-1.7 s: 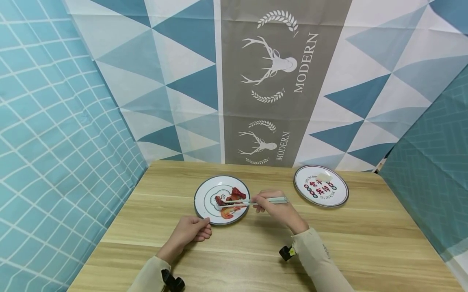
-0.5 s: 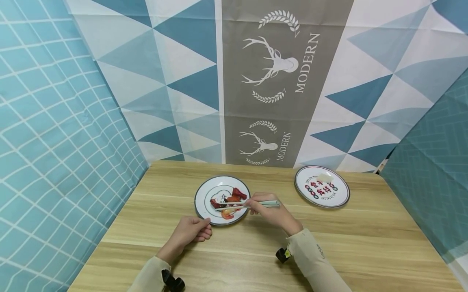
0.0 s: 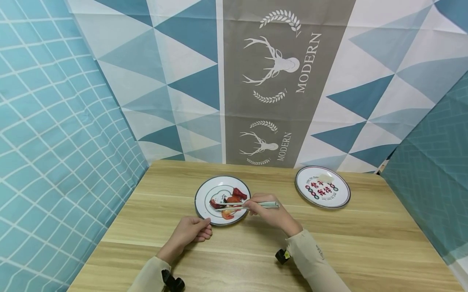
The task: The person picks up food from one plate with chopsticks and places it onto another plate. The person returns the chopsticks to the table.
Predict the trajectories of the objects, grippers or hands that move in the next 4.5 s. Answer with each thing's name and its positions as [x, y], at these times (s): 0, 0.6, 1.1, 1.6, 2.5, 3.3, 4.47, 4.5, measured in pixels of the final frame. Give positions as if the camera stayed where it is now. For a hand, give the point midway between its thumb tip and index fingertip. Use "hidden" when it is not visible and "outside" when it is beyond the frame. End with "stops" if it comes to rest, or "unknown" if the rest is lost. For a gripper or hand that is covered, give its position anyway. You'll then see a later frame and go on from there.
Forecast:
pale green chopsticks: [249, 205] [249, 206] [252, 206] [262, 205] [301, 194] [342, 186] [365, 186] [365, 186]
right hand: [242, 207] [241, 208] [244, 208] [257, 205] [297, 191] [339, 182] [364, 182] [364, 182]

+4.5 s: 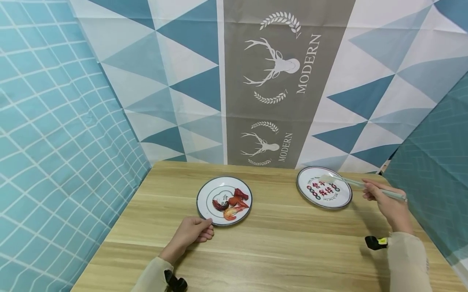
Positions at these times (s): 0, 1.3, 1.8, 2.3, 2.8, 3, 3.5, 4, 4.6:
pale green chopsticks: [366, 187] [353, 193] [351, 192] [348, 190] [349, 187] [349, 188] [350, 189] stops
right hand: [365, 182] [348, 191] [346, 192] [343, 191] [344, 185] [345, 185] [348, 184] stops

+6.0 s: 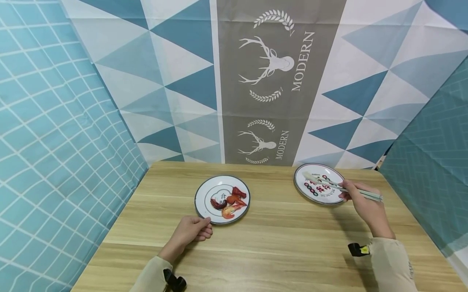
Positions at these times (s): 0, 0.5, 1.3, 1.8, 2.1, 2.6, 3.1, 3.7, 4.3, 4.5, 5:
pale green chopsticks: [344, 189] [343, 188] [338, 186] [331, 186] [329, 186] [328, 186] [325, 186] [320, 185] [313, 184] [310, 184] [305, 184]
white dumpling: [308, 175] [303, 177] [295, 177] [289, 177] [287, 177] [286, 177] [282, 178] [278, 177] [272, 179] [271, 179] [266, 180]
right hand: [341, 185] [339, 184] [335, 182] [328, 183] [326, 183] [325, 183] [322, 183] [318, 181] [309, 182] [307, 182] [301, 184]

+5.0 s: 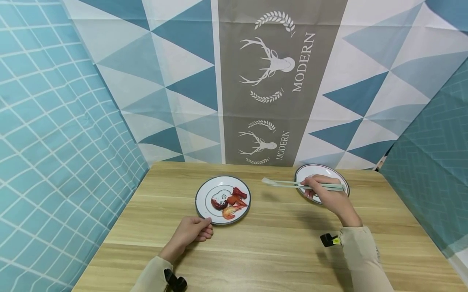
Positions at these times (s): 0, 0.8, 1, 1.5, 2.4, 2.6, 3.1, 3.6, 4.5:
pale green chopsticks: [306, 185] [299, 184] [296, 185] [288, 186] [282, 186] [281, 186] [278, 186] [275, 187] [265, 190]
white dumpling: [267, 181] [261, 181] [258, 182] [250, 184] [245, 186] [245, 186] [242, 187] [242, 188] [234, 192]
right hand: [302, 185] [295, 183] [293, 183] [286, 184] [278, 183] [277, 183] [274, 184] [272, 185] [261, 190]

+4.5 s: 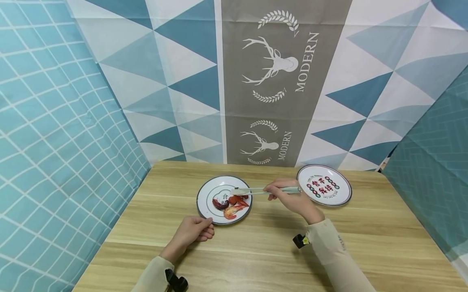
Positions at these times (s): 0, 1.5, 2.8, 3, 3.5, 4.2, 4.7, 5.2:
pale green chopsticks: [267, 191] [253, 193] [247, 192] [246, 195] [253, 197] [265, 199] [276, 200] [286, 203]
white dumpling: [236, 192] [228, 192] [225, 191] stops
right hand: [263, 190] [244, 195] [239, 195] [240, 197] [249, 198] [260, 199] [271, 202] [279, 201]

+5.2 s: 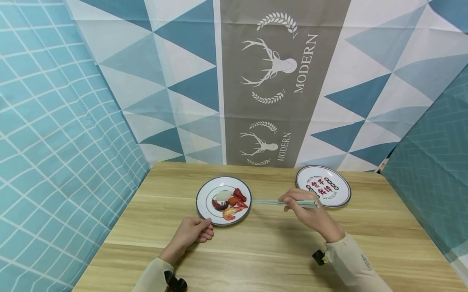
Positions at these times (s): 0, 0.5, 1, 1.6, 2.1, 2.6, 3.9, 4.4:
pale green chopsticks: [285, 204] [292, 204] [295, 206] [296, 212] [294, 222] [288, 229] [276, 245] [277, 245]
right hand: [278, 202] [284, 204] [284, 209] [282, 218] [281, 228] [277, 239] [273, 255] unknown

